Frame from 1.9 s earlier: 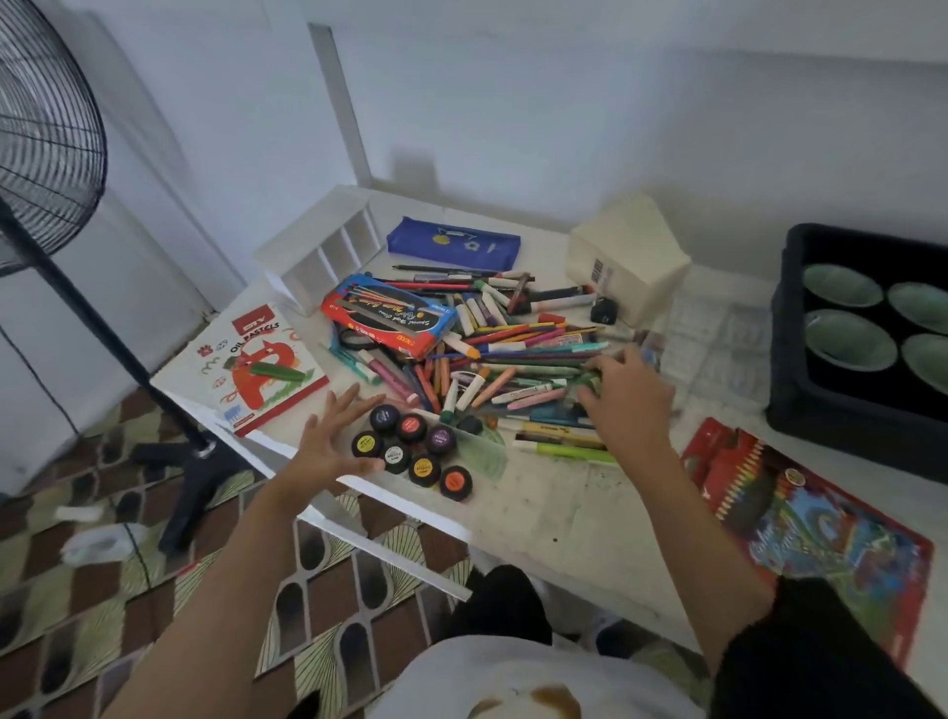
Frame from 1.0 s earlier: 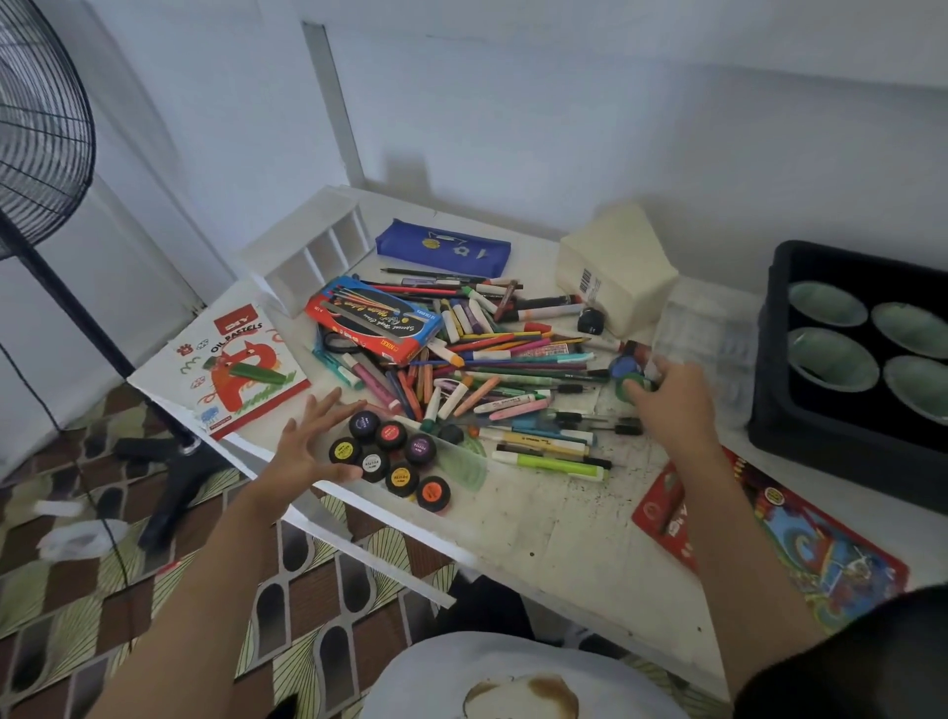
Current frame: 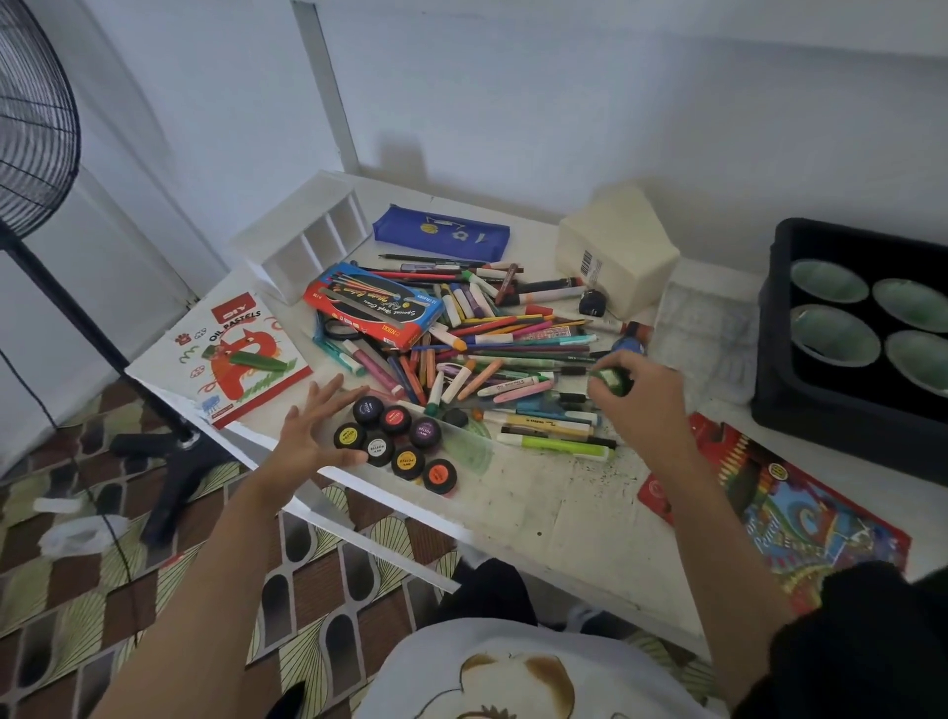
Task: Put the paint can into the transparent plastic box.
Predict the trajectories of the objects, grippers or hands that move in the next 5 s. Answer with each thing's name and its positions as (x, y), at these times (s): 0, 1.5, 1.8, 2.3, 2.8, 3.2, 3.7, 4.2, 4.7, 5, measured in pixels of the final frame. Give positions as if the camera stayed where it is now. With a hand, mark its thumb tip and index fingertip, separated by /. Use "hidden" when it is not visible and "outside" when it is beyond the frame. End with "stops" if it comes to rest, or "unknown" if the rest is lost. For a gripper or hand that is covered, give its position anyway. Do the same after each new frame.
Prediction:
paint pot with green label: (613, 381) (455, 443) stops
paint pot with blue label: (627, 347) (622, 351) (610, 343) (478, 461) (474, 490) stops
paint pot with teal label: hidden hidden hidden (657, 377) (657, 377) (657, 378) (657, 379) (634, 363) (491, 444) (485, 454)
right hand: (588, 378)/(588, 366) (609, 359)/(638, 327) (595, 353)/(609, 319) (471, 477)/(453, 446) (479, 508)/(453, 477) (597, 375)/(587, 360) (648, 374)/(667, 366) (622, 372)/(634, 342) (492, 461)/(473, 424) (487, 468)/(462, 438)

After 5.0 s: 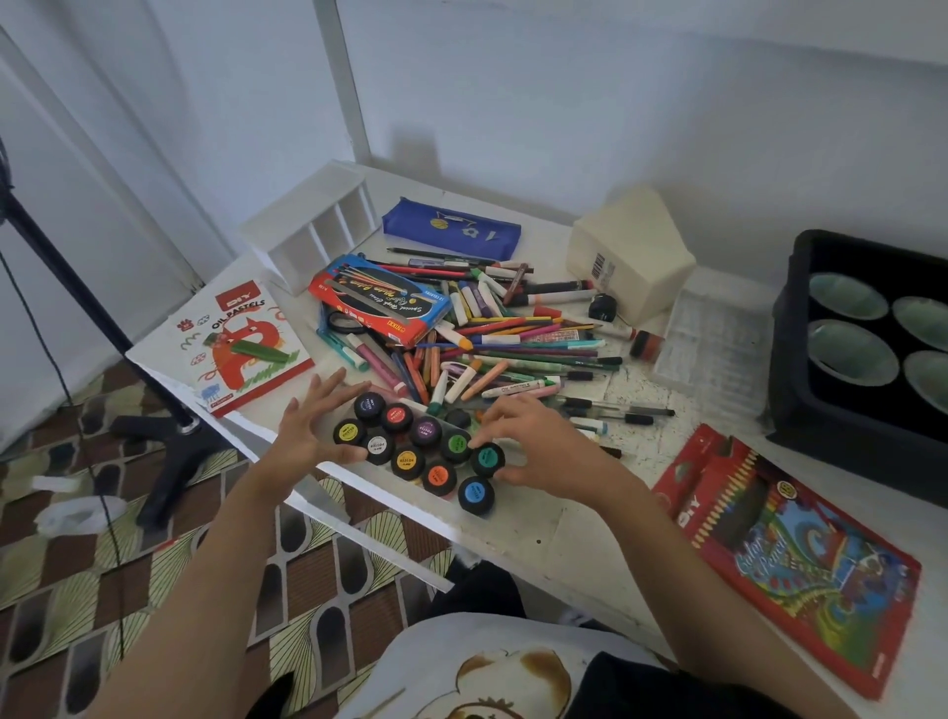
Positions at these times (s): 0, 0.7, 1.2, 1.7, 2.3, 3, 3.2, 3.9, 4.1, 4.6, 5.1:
paint pot with brown label: (646, 347) (643, 344) (592, 376) (517, 486) (506, 513) stops
paint pot with black label: (603, 308) (603, 308) (603, 308) (603, 308) (603, 308) (603, 308) (594, 309) (553, 406) (531, 454) (519, 474) (519, 477)
right hand: (488, 472)/(465, 440) (630, 357)/(644, 325) (578, 394)/(583, 359) (520, 506)/(500, 470) (504, 508)/(490, 492) (603, 321)/(596, 279) (609, 311)/(596, 278) (543, 424)/(527, 391) (528, 472)/(507, 442) (508, 495)/(497, 458) (502, 471)/(523, 454)

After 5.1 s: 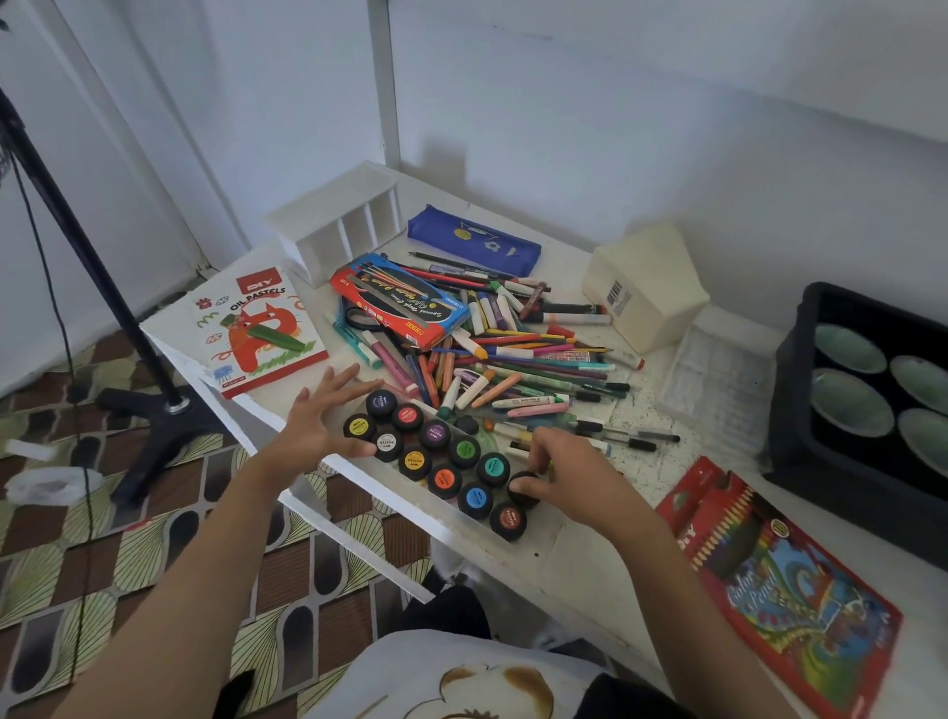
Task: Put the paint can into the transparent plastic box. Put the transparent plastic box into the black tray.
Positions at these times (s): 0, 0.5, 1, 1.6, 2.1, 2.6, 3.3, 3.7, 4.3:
left hand: (380, 453)/(390, 384) (374, 415)/(385, 378) (497, 423)/(520, 418) (905, 700)/outside outside outside outside unknown
right hand: (507, 480)/(529, 465) (515, 477)/(534, 469) (636, 556)/(633, 553) outside outside outside unknown

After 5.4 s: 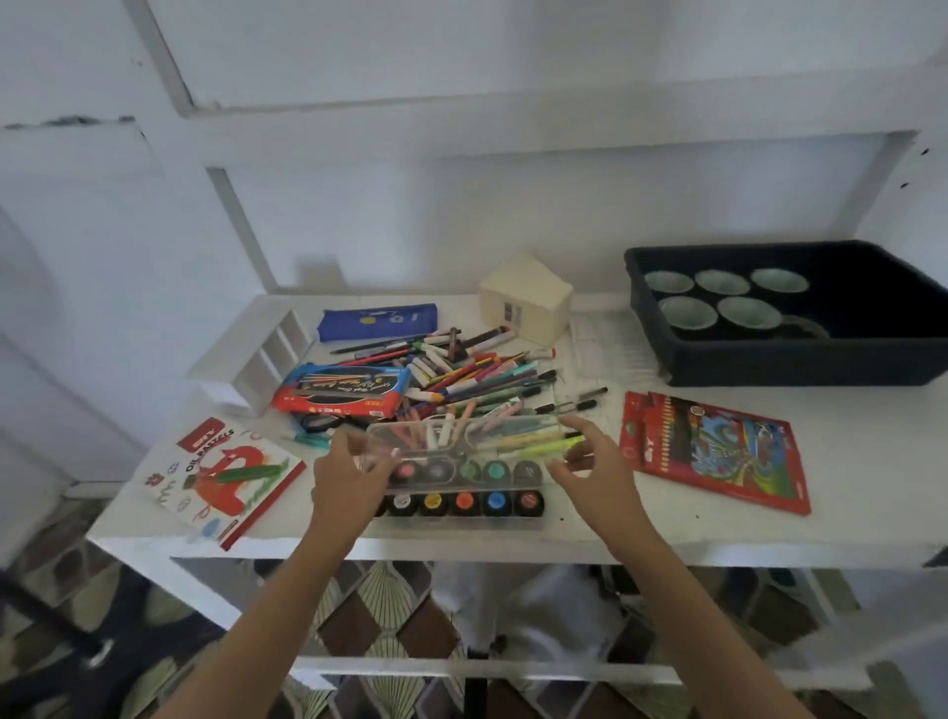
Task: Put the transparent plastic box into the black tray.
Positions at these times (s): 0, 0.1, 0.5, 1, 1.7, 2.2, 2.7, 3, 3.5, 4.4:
paint pot with green label: (470, 471) (470, 471) (470, 471) (470, 471) (470, 471) (466, 471) (464, 472) (464, 471) (595, 413) outside
paint pot with blue label: (496, 503) (496, 503) (496, 503) (496, 503) (496, 503) (495, 500) (494, 501) (496, 500) (621, 459) outside
paint pot with teal label: (496, 471) (496, 471) (496, 471) (496, 471) (496, 471) (494, 472) (492, 471) (491, 473) (628, 428) outside
clear plastic lid: (464, 449) (453, 476) (443, 486) (441, 486) (441, 486) (440, 487) (437, 489) (436, 490) (568, 420) outside
clear plastic box of paint pots: (450, 494) (450, 494) (450, 494) (450, 494) (455, 500) (455, 499) (453, 499) (450, 499) (564, 432) outside
left hand: (393, 453)/(373, 443) (384, 470)/(360, 461) (370, 478)/(361, 469) (366, 476)/(358, 491) (356, 481)/(363, 496) (356, 492)/(362, 493) (348, 486)/(342, 472) (372, 495)/(371, 480) (507, 403)/(483, 369) outside/(883, 427)
right hand: (549, 459)/(555, 415) (538, 468)/(547, 430) (526, 481)/(541, 450) (529, 487)/(551, 489) (541, 493)/(542, 490) (540, 492)/(544, 495) (487, 514)/(501, 428) (474, 536)/(476, 449) (583, 479)/(623, 417) outside

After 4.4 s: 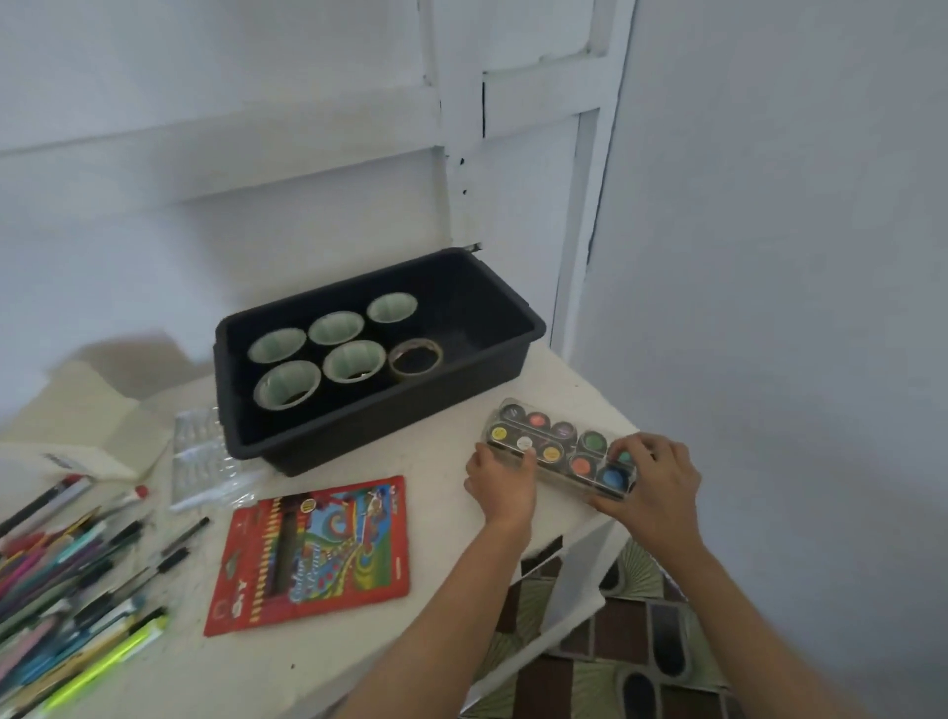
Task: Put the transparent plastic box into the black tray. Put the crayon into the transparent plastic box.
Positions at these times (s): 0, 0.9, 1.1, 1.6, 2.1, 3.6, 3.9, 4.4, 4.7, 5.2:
paint pot with green label: (592, 442) (614, 417) (615, 416) (591, 417) (592, 415) hidden hidden hidden hidden hidden
clear plastic lid: (566, 448) (589, 420) (590, 420) (571, 420) (572, 417) (540, 423) (540, 423) (540, 423) hidden hidden
clear plastic box of paint pots: (563, 457) (585, 429) (586, 429) (566, 429) (567, 425) (542, 433) (542, 433) (542, 433) hidden hidden
clear ridged crayon tray: (218, 474) (218, 474) (218, 474) (218, 474) (218, 474) (141, 497) (94, 548) outside outside outside
left hand: (526, 445)/(483, 441) (566, 406)/(521, 379) (567, 404)/(522, 376) (543, 399)/(503, 377) (523, 415)/(515, 390) (64, 571)/(71, 542) outside outside outside outside
right hand: (588, 505)/(612, 460) (611, 449)/(611, 423) (610, 447)/(610, 420) (585, 444)/(586, 418) (580, 440)/(577, 426) (180, 500)/(176, 482) (182, 532)/(163, 545) (119, 708)/(123, 671) outside outside

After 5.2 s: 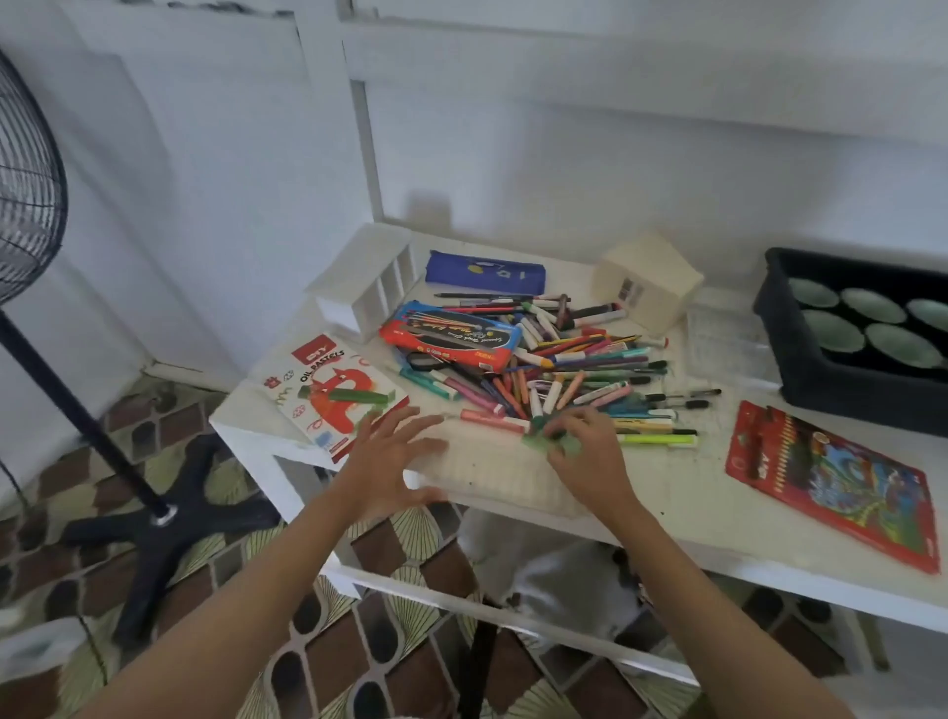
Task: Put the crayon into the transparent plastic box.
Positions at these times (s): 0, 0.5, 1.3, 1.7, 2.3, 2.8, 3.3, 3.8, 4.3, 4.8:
clear ridged crayon tray: (496, 470) (484, 458) (473, 459) (498, 465) (491, 468) (497, 461) (493, 459) (496, 464) (489, 459) (498, 465)
green translucent protractor: (551, 437) (527, 435) (465, 429) stops
green crayon in white wrapper: (535, 405) (533, 403) (464, 421) (435, 451) (438, 449) stops
orange crayon in white wrapper: (552, 396) (552, 396) (552, 396) (552, 396) (552, 396) (556, 392) (558, 390) (451, 448) (456, 455) (456, 455)
left hand: (448, 494)/(447, 448) (447, 477)/(443, 412) (439, 476)/(438, 408) (444, 479)/(437, 408) (441, 483)/(436, 408) (444, 483)/(436, 408) (446, 485)/(438, 412) (448, 479)/(438, 417) (452, 484)/(441, 415) (468, 481)/(446, 410)
right hand: (552, 451)/(544, 437) (526, 425)/(534, 414) (454, 423)/(462, 415) (433, 439)/(433, 435) (441, 459)/(444, 440) (552, 402)/(559, 398) (552, 391)/(560, 385) (444, 471)/(452, 473) (512, 406)/(512, 402) (540, 360)/(540, 350)

